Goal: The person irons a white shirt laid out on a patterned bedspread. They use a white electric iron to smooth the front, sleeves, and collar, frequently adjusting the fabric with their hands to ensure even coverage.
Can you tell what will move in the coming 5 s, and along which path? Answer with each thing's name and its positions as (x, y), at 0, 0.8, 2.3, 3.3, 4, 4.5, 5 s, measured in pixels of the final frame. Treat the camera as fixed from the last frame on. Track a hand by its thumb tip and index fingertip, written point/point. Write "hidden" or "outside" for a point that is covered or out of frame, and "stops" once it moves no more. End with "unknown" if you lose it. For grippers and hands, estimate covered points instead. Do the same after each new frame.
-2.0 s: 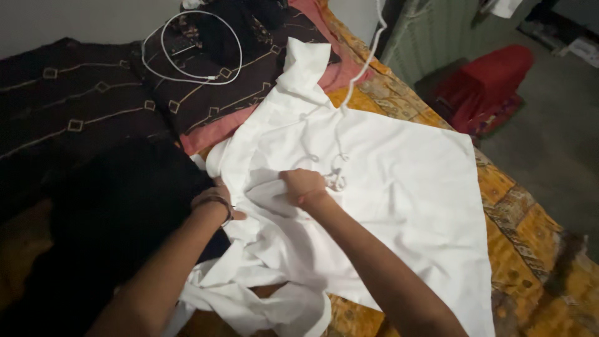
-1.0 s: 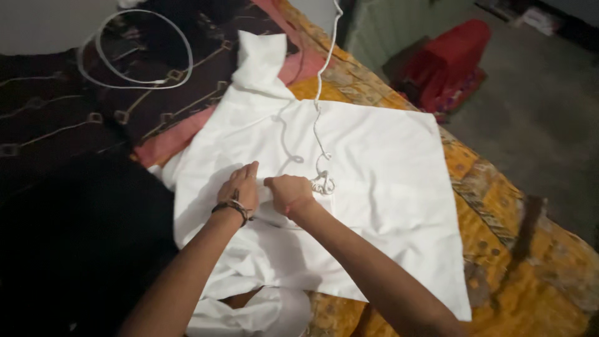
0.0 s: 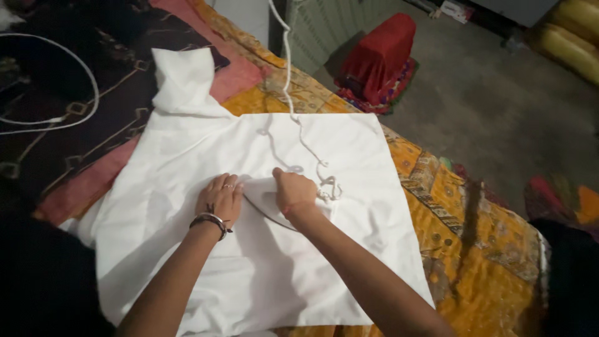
white electric iron: (283, 201) (355, 198) (345, 144) (369, 137) (403, 129) (426, 137) (444, 129)
white shirt: (257, 215) (257, 215) (257, 215) (255, 193) (253, 152) (260, 152) (274, 168)
left hand: (239, 187)/(233, 178) (251, 195)/(240, 183) (282, 169)/(280, 151) (258, 122)/(255, 124) (332, 143)/(330, 143) (380, 179)/(360, 170) (411, 177)/(413, 174)
right hand: (285, 189)/(279, 179) (351, 185)/(351, 171) (337, 129)/(347, 120) (366, 126)/(375, 112) (401, 118)/(412, 102) (424, 130)/(436, 112) (439, 123)/(450, 103)

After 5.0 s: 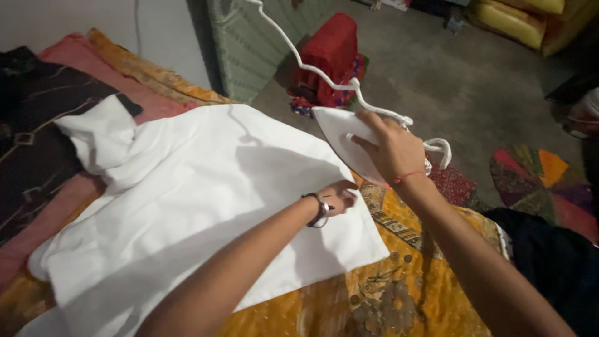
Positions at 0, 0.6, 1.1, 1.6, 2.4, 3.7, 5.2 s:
white electric iron: (360, 145) (266, 218) (147, 236) (207, 232) (133, 288) (218, 297) (313, 250)
white shirt: (206, 211) (218, 214) (222, 216) (204, 223) (209, 219) (209, 212) (185, 220)
left hand: (352, 190)/(355, 185) (79, 242)/(40, 228) (37, 234)/(39, 230) (64, 269)/(47, 283) (51, 280)/(51, 290) (59, 318)/(76, 330) (173, 289)/(161, 264)
right hand: (353, 139)/(360, 115) (249, 221)/(249, 199) (134, 243)/(132, 220) (196, 233)/(197, 210) (122, 298)/(116, 273) (206, 308)/(196, 282) (313, 247)/(297, 243)

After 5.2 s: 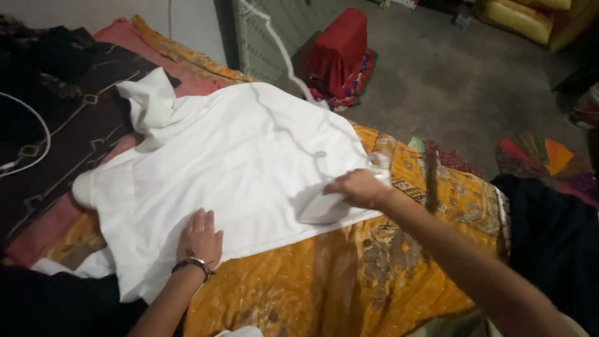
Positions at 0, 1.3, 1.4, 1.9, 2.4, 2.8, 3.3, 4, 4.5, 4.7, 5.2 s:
white electric iron: (339, 199) (267, 195) (244, 192) (223, 188) (282, 167) (314, 162) (359, 164) (267, 165) (288, 154) (294, 148) (290, 126)
white shirt: (234, 183) (234, 183) (234, 183) (234, 183) (234, 183) (234, 183) (234, 183) (235, 187) (241, 181) (253, 189) (264, 204)
left hand: (220, 230)/(209, 211) (185, 217)/(177, 202) (170, 221)/(160, 207) (182, 211)/(168, 196) (214, 203)/(202, 182) (213, 204)/(204, 184) (215, 203)/(204, 184) (129, 187)/(72, 182) (165, 182)/(153, 169) (217, 185)/(218, 177) (218, 193)/(222, 188)
right hand: (338, 197)/(325, 193) (257, 200)/(260, 182) (234, 195)/(240, 178) (213, 184)/(224, 168) (274, 156)/(288, 147) (302, 155)/(317, 148) (345, 149)/(363, 140) (270, 156)/(281, 139) (298, 146)/(298, 130) (308, 141)/(308, 125) (306, 113)/(304, 101)

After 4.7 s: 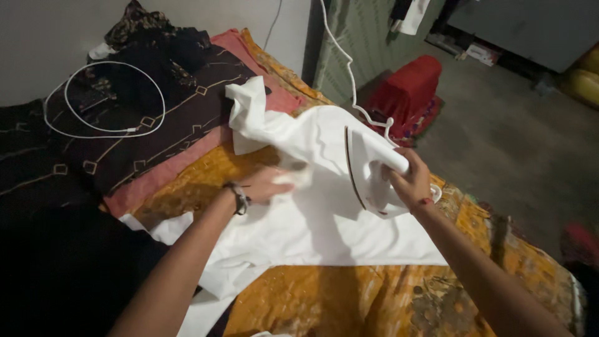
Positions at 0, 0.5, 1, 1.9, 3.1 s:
white electric iron: (376, 173) (384, 152) (342, 105) (322, 110) (321, 107)
white shirt: (318, 201) (325, 219) (308, 204) (315, 211) (311, 205)
left hand: (292, 190)/(291, 182) (291, 197)/(292, 193) (256, 171)/(257, 167) (252, 192)/(250, 188) (293, 172)/(294, 155)
right hand: (388, 169)/(392, 154) (399, 143)/(400, 132) (356, 102)/(360, 94) (334, 111)/(338, 107) (304, 179)/(297, 148)

